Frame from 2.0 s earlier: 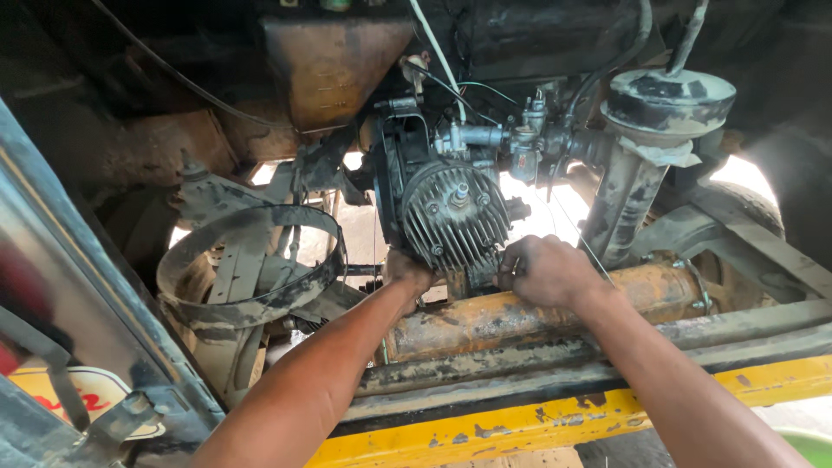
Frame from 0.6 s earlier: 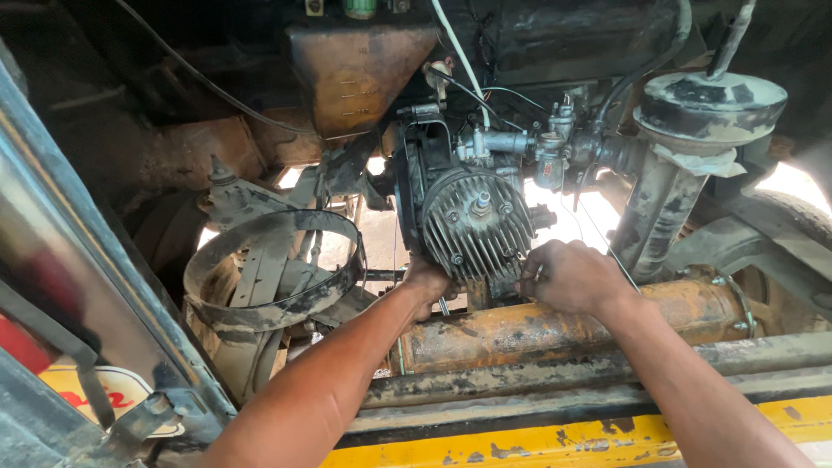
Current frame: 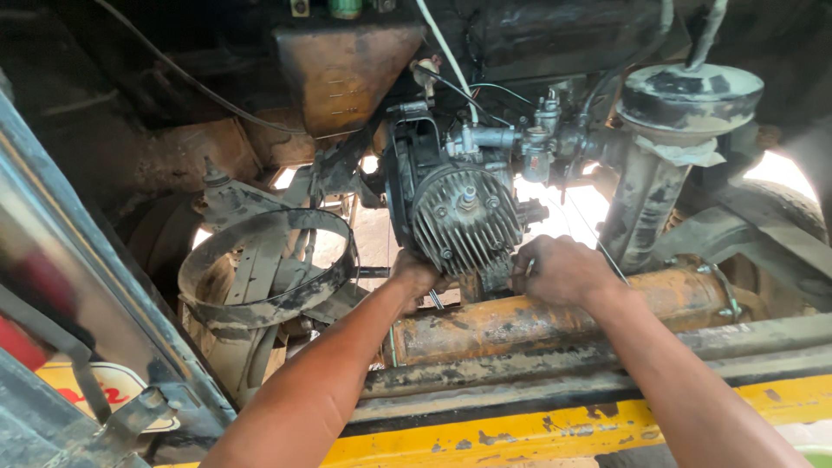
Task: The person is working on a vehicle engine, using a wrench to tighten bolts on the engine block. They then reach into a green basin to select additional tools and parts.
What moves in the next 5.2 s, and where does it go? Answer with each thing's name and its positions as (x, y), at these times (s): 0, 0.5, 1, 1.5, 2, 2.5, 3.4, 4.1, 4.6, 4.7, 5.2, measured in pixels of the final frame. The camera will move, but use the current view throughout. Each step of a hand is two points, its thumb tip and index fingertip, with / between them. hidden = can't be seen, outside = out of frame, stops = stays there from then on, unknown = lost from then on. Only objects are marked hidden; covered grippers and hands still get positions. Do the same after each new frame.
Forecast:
small combination wrench: (435, 299) (404, 246) (674, 419) outside outside outside outside outside hidden hidden hidden
left hand: (448, 274)/(444, 268) (410, 245)/(400, 229) (661, 411)/(692, 390) outside outside outside outside outside outside outside outside
right hand: (532, 285)/(524, 272) (523, 283)/(530, 275) (671, 446)/(679, 433) outside outside outside outside outside outside outside outside

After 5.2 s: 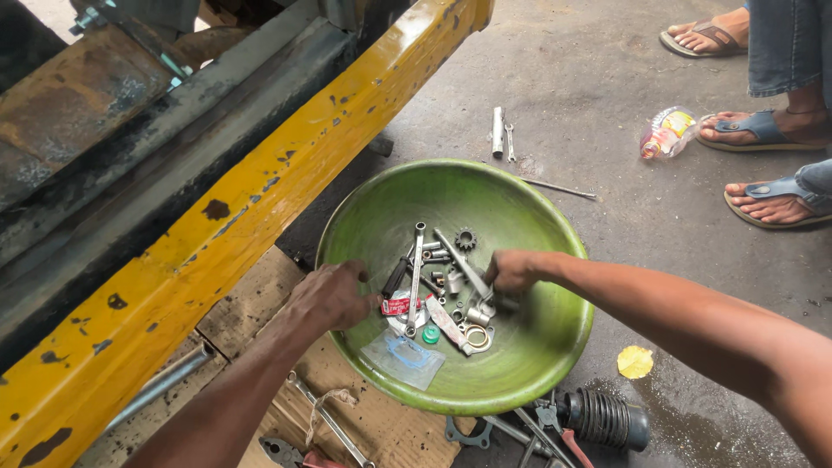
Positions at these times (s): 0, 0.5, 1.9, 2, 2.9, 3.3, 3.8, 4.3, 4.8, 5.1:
long steel socket bar: (462, 263) (440, 262) stops
red and white sealant tube: (400, 307) (400, 307) (402, 319) (429, 317) (493, 318) (496, 298) (517, 250) stops
flattened silver and red tube: (446, 324) (446, 324) (446, 324) (472, 312) (480, 311) stops
left hand: (378, 302)/(360, 273) (374, 305)/(360, 279) (363, 318)/(352, 301) (364, 317)/(352, 299) (365, 312)/(355, 277) (363, 314)/(351, 275) (363, 313)/(356, 275) (365, 316)/(354, 278) (360, 297)/(357, 267) (352, 296)/(344, 264)
right hand: (502, 287)/(488, 295) (495, 279)/(456, 258) (457, 343)/(418, 314) (464, 327)/(433, 316) (475, 306)/(480, 284) (493, 271)/(489, 267) (466, 297)/(477, 287) (480, 306)/(465, 299) (488, 301)/(465, 302) (489, 297)/(482, 288)

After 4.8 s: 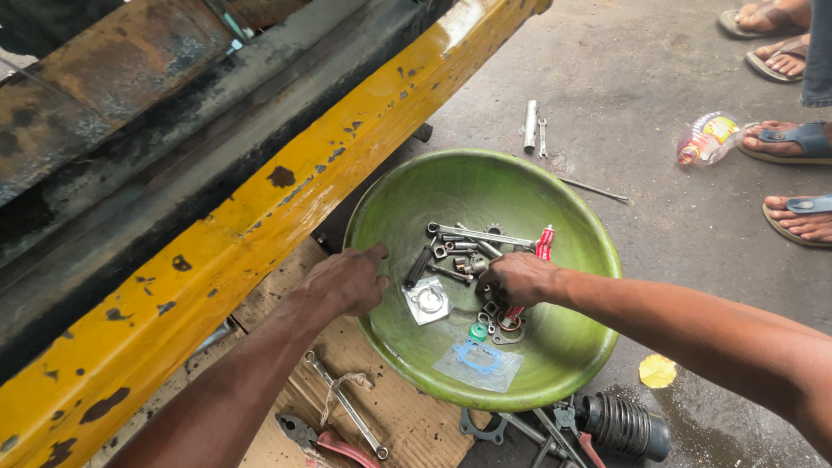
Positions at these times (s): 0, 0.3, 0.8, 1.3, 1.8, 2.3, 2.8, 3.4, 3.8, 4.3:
green plastic basin: (482, 279) (482, 279) (481, 280) (478, 263) (478, 273) (485, 281) (483, 272) stops
small combination wrench: hidden hidden (287, 365) (298, 323) (281, 337) (261, 355) hidden hidden hidden hidden
clear packet with blue gasket: (477, 364) (477, 364) (477, 364) (477, 364) (471, 334) (484, 234) (477, 222) (496, 213) stops
left hand: (384, 281)/(380, 250) (376, 280)/(368, 246) (379, 313)/(355, 331) (369, 265)/(346, 270) (355, 273)/(324, 284) (353, 290)/(318, 277) (350, 304)/(319, 281) (351, 295)/(325, 269) (356, 298)/(332, 272) (354, 301)/(331, 275)
right hand: (506, 294)/(483, 293) (508, 290)/(500, 280) (486, 342)/(473, 332) (495, 343)/(459, 303) (493, 325)/(484, 311) (504, 253)/(491, 245) (498, 230)/(477, 216) (515, 251)/(505, 245) (510, 271)/(495, 281) (477, 283)/(450, 274)

